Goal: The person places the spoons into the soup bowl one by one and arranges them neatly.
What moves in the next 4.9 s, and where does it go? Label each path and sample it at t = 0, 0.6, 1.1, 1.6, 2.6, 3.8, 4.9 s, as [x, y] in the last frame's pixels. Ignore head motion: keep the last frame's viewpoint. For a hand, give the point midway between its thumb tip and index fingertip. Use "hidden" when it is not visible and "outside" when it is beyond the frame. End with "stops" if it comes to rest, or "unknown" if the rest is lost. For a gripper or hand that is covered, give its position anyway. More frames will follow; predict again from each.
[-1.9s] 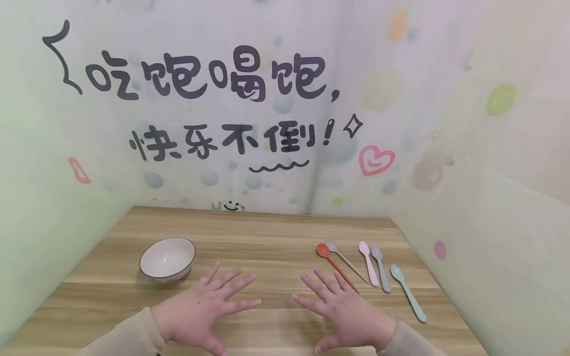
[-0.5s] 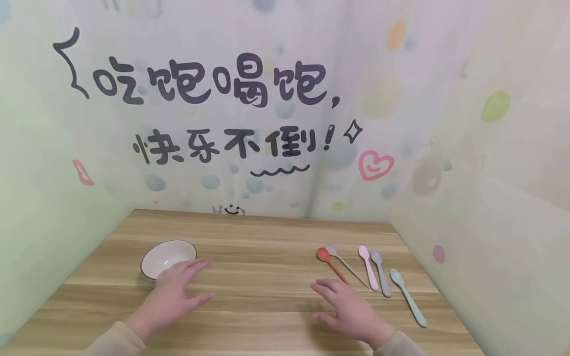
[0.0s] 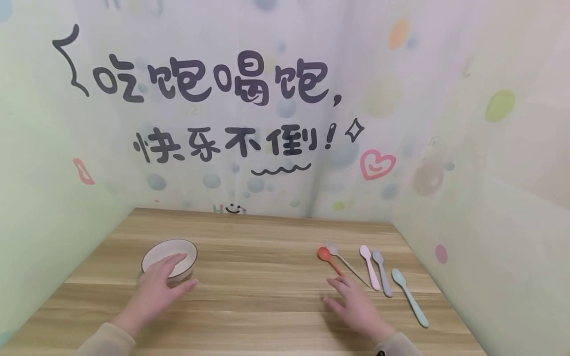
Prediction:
white bowl with dark rim: [169, 261] [169, 261] [171, 260] [171, 261] [195, 264] [246, 271] [271, 275]
left hand: [192, 267] [178, 262] [164, 261] [163, 262] [188, 266] [239, 269] [264, 273]
right hand: [325, 288] [337, 273] stops

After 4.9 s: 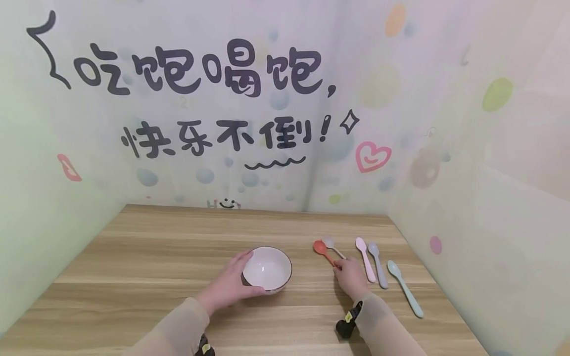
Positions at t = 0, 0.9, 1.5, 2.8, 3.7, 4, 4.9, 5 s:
orange-red spoon: [334, 263] [334, 263] [334, 263] [331, 265] [325, 258] [318, 255] [301, 261] [300, 261]
right hand: [333, 266] [333, 266] [335, 268] [331, 269] [326, 262] [320, 259] [307, 264] [306, 265]

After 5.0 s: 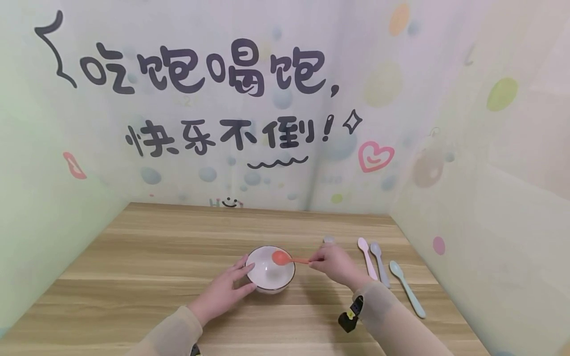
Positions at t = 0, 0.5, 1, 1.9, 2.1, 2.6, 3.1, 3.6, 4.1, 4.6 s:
orange-red spoon: [302, 260] [297, 264] [292, 266] [290, 268] [289, 268] [285, 265] [281, 261] [276, 260] stops
right hand: [308, 265] [303, 267] [295, 268] [292, 269] [291, 268] [294, 262] [289, 256] [283, 251] [279, 249] [288, 248]

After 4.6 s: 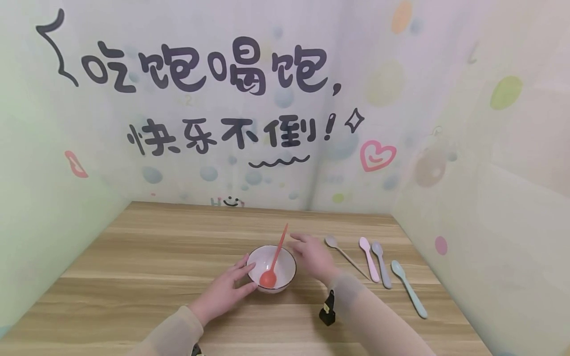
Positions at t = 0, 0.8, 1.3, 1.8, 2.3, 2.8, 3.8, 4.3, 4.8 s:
right hand: [289, 247] [327, 244] [341, 248] [346, 251] [346, 260] [346, 262] [346, 262] [344, 259] [338, 253]

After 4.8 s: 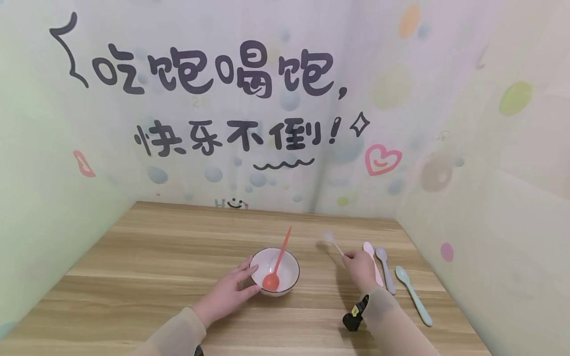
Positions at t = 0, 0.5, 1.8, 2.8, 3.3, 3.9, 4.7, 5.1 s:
thin pale gray spoon: [344, 256] [337, 250] [308, 258] [301, 273] [296, 275] [295, 272] stops
right hand: [342, 256] [335, 250] [312, 263] [305, 275] [302, 276] [300, 271] stops

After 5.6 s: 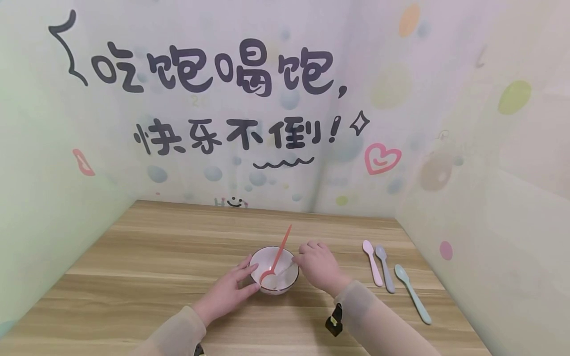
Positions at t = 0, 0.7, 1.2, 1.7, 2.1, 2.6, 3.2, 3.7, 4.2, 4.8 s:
thin pale gray spoon: [289, 266] [282, 259] stops
right hand: [296, 263] [293, 257] [293, 255] [304, 256] [323, 257] [342, 258] [352, 255] [361, 254] [369, 257] [370, 264]

